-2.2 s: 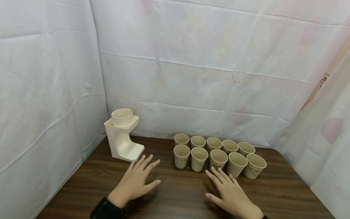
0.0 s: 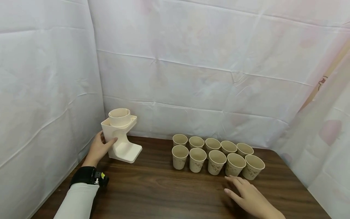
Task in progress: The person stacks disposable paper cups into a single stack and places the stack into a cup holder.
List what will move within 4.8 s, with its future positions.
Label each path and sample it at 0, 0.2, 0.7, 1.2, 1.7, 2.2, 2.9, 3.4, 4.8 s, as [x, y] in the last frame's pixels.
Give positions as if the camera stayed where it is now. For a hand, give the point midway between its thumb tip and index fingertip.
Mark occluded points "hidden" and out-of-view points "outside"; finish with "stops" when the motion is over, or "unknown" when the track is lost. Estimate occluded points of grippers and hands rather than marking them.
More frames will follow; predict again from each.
cream plastic cup holder: [120, 135] [120, 135] [120, 136] [121, 140] [125, 145] [129, 149] [132, 152] stops
left hand: [106, 134] [108, 134] [109, 136] [109, 139] [113, 146] [116, 150] [120, 154] [122, 154] [146, 181]
right hand: [225, 186] [226, 186] [228, 185] [232, 184] [235, 185] [228, 186] [222, 187] [222, 186] [236, 175]

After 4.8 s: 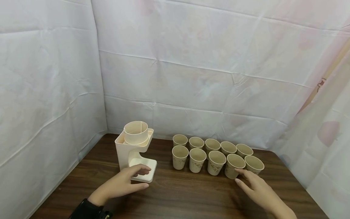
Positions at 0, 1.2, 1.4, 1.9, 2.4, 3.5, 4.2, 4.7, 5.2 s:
beige paper cup: [253, 165] [253, 165] [253, 165] [253, 165] [251, 167] [255, 171] [250, 183] [237, 187] [219, 185]
left hand: [147, 180] [172, 189] [175, 192] [182, 196] [181, 195] [173, 184] [171, 181] [174, 182] [180, 184]
right hand: [235, 176] [250, 165] [252, 163] [251, 163] [251, 162] [254, 167] [247, 181] [232, 186] [215, 184]

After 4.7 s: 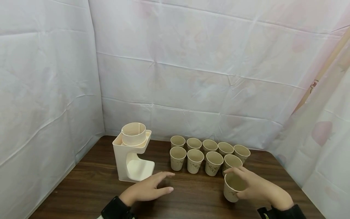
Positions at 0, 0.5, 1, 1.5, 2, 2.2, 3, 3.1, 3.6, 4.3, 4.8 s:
beige paper cup: [234, 187] [217, 185] [206, 185] [200, 186] [197, 189] [195, 191] [194, 193] stops
left hand: [172, 183] [178, 185] [183, 187] [187, 189] [191, 189] [191, 190] [192, 195] stops
right hand: [229, 186] [213, 184] [203, 183] [197, 184] [193, 188] [192, 190] [191, 191] [191, 191] [194, 190] [210, 168] [225, 156]

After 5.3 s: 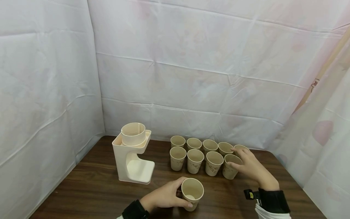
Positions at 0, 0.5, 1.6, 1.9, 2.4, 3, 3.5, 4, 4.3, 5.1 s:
beige paper cup: [231, 166] [230, 165] [231, 164] [234, 159] [234, 156] [230, 157] [219, 160] [211, 165] [204, 170] [195, 178]
right hand: [230, 157] [229, 160] [230, 159] [232, 155] [233, 152] [229, 152] [218, 157] [210, 162] [203, 167] [193, 177]

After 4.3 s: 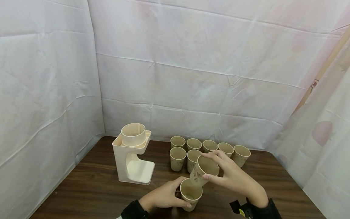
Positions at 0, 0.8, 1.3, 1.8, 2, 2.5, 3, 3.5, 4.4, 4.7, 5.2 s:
beige paper cup: [191, 194] [190, 199] [189, 201] stops
beige paper cup: [205, 170] [196, 179] [194, 185] [192, 189] stops
right hand: [203, 167] [193, 178] [188, 185] [186, 189] [185, 191] [185, 193] [185, 193] [189, 187] [203, 170] [208, 164] [210, 160]

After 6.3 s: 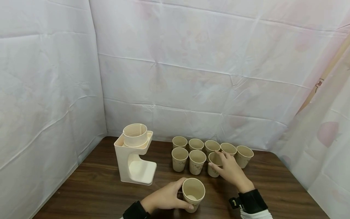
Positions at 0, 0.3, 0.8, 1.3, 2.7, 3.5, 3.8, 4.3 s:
beige paper cup: [194, 191] [193, 191] [193, 191] [193, 191] [193, 191] [193, 191] [193, 194] [192, 199]
beige paper cup: [214, 164] [214, 164] [215, 165] [216, 164] [216, 159] [210, 168] [204, 173] [199, 180]
right hand: [213, 158] [212, 159] [213, 159] [214, 158] [214, 156] [207, 166] [202, 172] [196, 179]

